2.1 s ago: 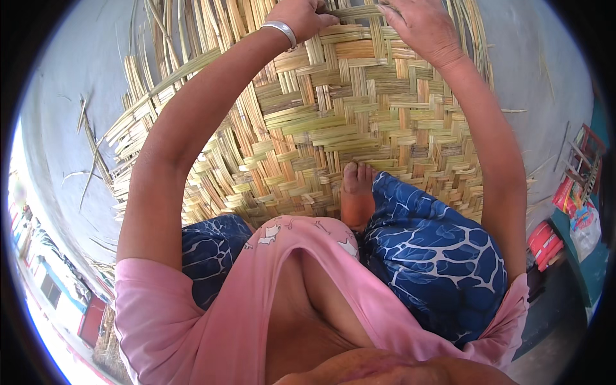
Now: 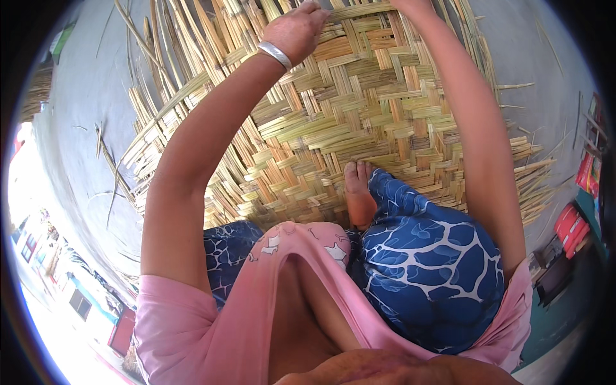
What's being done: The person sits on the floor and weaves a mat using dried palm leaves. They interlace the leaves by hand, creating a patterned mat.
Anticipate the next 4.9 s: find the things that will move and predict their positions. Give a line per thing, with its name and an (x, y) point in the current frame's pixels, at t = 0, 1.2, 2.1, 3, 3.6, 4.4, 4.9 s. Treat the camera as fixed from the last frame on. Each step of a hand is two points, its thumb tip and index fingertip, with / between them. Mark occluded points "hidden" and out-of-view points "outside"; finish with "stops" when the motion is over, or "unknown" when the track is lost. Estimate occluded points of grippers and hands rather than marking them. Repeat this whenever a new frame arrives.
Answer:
long green-tan leaf strip: (217, 69) (243, 59) (269, 39) (261, 47) (243, 56) (173, 104) (164, 111)
left hand: (319, 26)/(325, 15) (363, 19)/(348, 9) (352, 14)/(345, 15) (346, 41)/(340, 19) (340, 46)/(339, 27) (173, 113)/(165, 104) (160, 116)/(157, 115)
right hand: outside outside outside outside outside (396, 100)/(382, 81) (206, 104)/(207, 91)

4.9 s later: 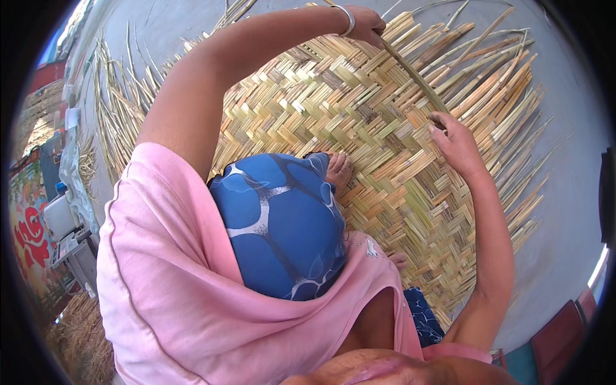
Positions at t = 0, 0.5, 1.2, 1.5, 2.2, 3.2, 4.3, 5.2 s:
long green-tan leaf strip: (397, 58) (361, 33) (331, 5) (311, 2) (338, 0) hidden (445, 90) (442, 91)
thin tan leaf piece: hidden hidden hidden hidden hidden (280, 37) (357, 122) (357, 122)
left hand: (382, 47)/(374, 37) (345, 23)/(340, 18) (307, 4)/(309, 4) (303, 10)/(301, 2) (331, 3)/(336, 3) outside (437, 71)/(437, 72) (457, 77)/(459, 74)
right hand: (432, 128)/(433, 115) (384, 52)/(396, 49) (344, 20)/(350, 22) (314, 4)/(320, 12) (353, 9)/(353, 11) (339, 4)/outside (439, 101)/(446, 101) (437, 108)/(441, 101)

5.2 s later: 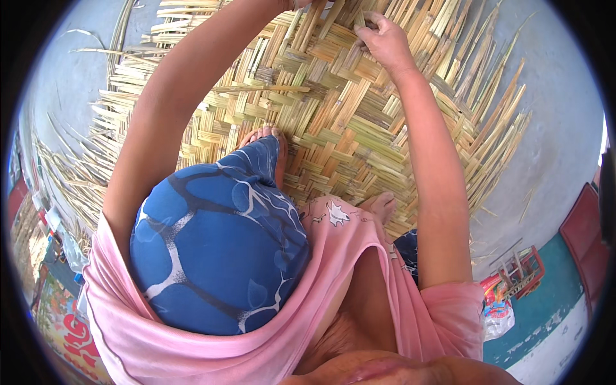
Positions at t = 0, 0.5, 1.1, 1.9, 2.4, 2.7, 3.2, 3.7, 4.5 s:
long green-tan leaf strip: (351, 6) (298, 10) (267, 2) outside outside outside (295, 13) (282, 16) hidden
thin tan leaf piece: (263, 88) (263, 88) (263, 88) (263, 88) (263, 88) (263, 88) (263, 88) (263, 88) (230, 105)
left hand: outside (285, 8)/(291, 3) outside outside outside outside (256, 6)/(256, 4) (263, 8)/(261, 6) (226, 101)/(226, 87)
right hand: (355, 26)/(360, 17) (373, 41)/(365, 27) (286, 9)/outside outside (322, 4)/outside outside (312, 15)/(307, 9) (304, 22)/(308, 5) (271, 106)/(275, 94)

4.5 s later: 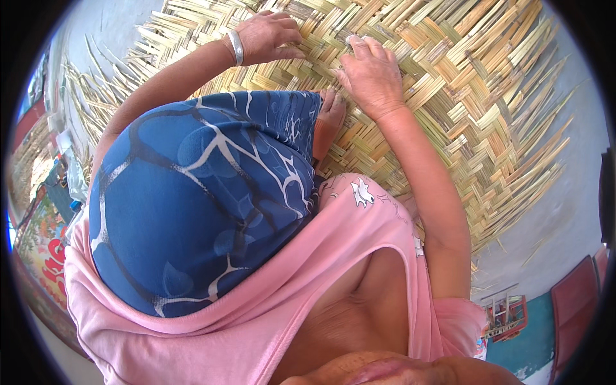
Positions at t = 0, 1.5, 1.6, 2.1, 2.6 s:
thin tan leaf piece: (300, 56) (274, 19) (283, 25) (297, 35) (363, 26)
left hand: (293, 52)/(297, 39) (366, 59)/(367, 56) (376, 57)/(374, 55) (385, 58)/(383, 55) (385, 116)/(375, 99)
right hand: (341, 71)/(347, 61) (374, 72)/(377, 72) (379, 71)/(382, 71) (390, 72)/(389, 72) (403, 73)/(381, 70)

